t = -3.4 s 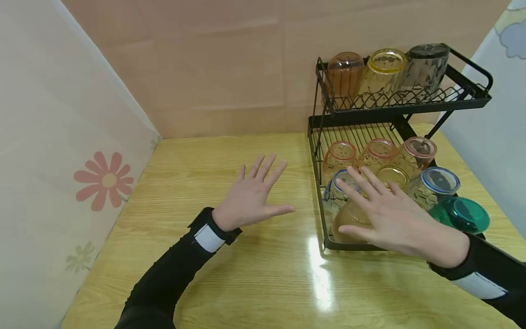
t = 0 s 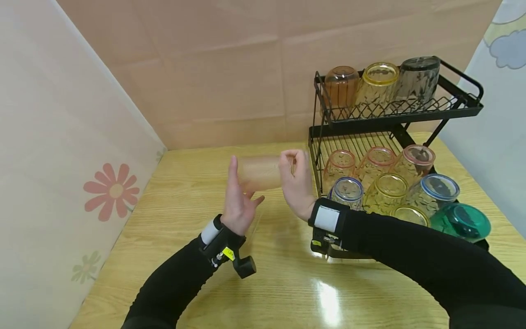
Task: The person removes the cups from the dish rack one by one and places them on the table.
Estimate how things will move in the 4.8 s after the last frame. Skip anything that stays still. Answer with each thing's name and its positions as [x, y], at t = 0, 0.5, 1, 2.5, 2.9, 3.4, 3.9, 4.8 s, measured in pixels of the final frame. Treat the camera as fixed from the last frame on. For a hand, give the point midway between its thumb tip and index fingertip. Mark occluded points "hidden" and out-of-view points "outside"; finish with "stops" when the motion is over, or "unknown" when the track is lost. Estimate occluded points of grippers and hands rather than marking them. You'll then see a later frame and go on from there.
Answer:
frosted peach cup: [261, 173] [254, 175] [236, 186] [184, 172] stops
small clear blue glass: [344, 195] [344, 195] [344, 195] [344, 195] [344, 195] [344, 200] [346, 198] [334, 172]
left hand: [240, 162] [239, 161] [218, 168] [181, 153] [197, 140] [257, 157] [284, 175] [304, 163]
right hand: [286, 155] [274, 163] [273, 188] [335, 200] [335, 200] [337, 200] [341, 199] [334, 165]

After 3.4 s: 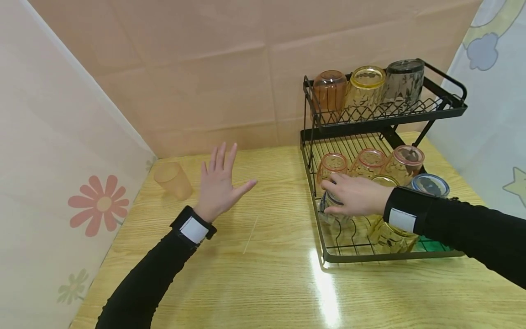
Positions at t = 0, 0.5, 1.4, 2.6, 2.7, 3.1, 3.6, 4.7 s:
small clear blue glass: [334, 207] [337, 205] [320, 181] [290, 173] [290, 174] [285, 182] [258, 202] [214, 175]
left hand: [249, 162] [277, 180] [296, 167] [278, 157] [278, 157] [278, 168] [262, 181] [216, 161]
right hand: [330, 203] [334, 202] [325, 169] [292, 167] [293, 168] [289, 184] [308, 225] [367, 215]

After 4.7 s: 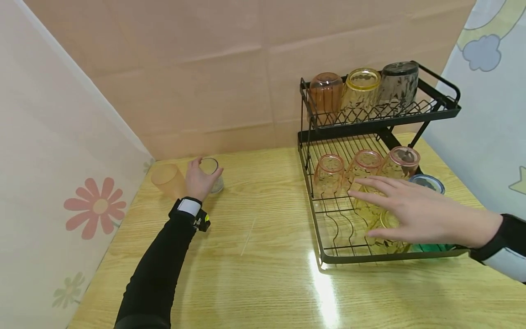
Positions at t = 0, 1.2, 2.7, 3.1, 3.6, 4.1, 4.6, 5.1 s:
yellow glass: [389, 231] [389, 231] [395, 229] [395, 213] [363, 188] [341, 175] [337, 179] [322, 183]
right hand: [363, 215] [384, 234] [388, 218] [386, 199] [374, 166] [357, 153] [344, 161] [329, 171]

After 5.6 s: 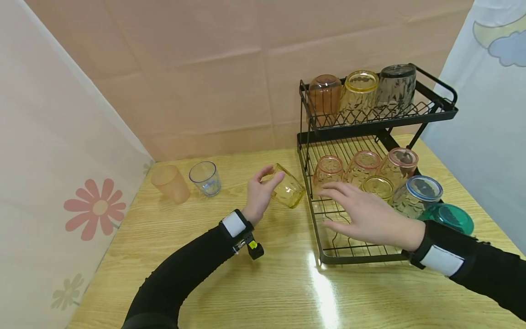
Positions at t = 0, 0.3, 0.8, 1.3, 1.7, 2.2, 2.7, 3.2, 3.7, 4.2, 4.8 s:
yellow glass: [285, 186] [267, 182] [247, 172] [242, 171] stops
left hand: [282, 169] [270, 168] [255, 162] [248, 160] [248, 160] [259, 156] [286, 159] [310, 166] unknown
right hand: [325, 208] [328, 208] [333, 196] [335, 192] [333, 187] [331, 177] [326, 171] [324, 169] [322, 171] [325, 168] [329, 171]

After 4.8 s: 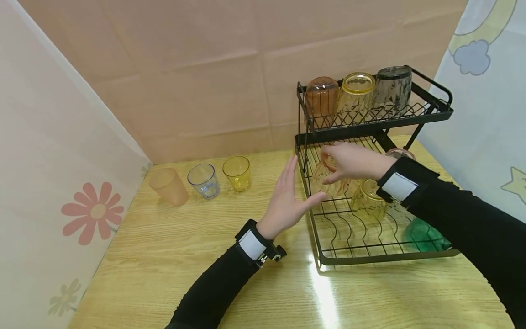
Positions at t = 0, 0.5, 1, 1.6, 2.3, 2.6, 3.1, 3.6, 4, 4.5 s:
clear pink-orange glass: [328, 174] [320, 176] [294, 172] [273, 167] [273, 172] [276, 179] [277, 183] [272, 172] stops
left hand: [315, 172] [292, 172] [264, 165] [255, 159] [262, 160] [267, 164] [277, 168] [276, 160] stops
right hand: [327, 172] [326, 173] [300, 169] [279, 167] [277, 175] [285, 203] [310, 237] [326, 230] [341, 219] [362, 198]

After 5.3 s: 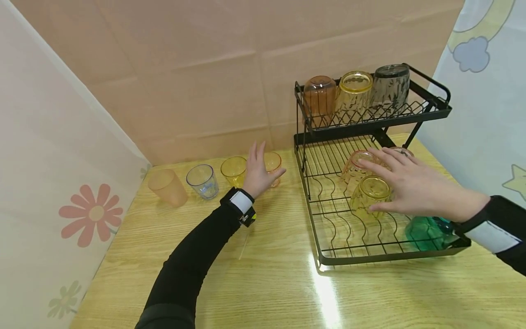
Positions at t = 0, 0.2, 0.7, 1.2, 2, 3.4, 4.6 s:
yellow glass: [370, 197] [370, 197] [370, 197] [370, 197] [370, 200] [369, 173] [315, 186]
left hand: [279, 155] [281, 154] [289, 157] [306, 175] [316, 179] [329, 166] [298, 173]
right hand: [369, 187] [371, 186] [367, 186] [363, 193] [360, 192] [371, 157] [313, 177]

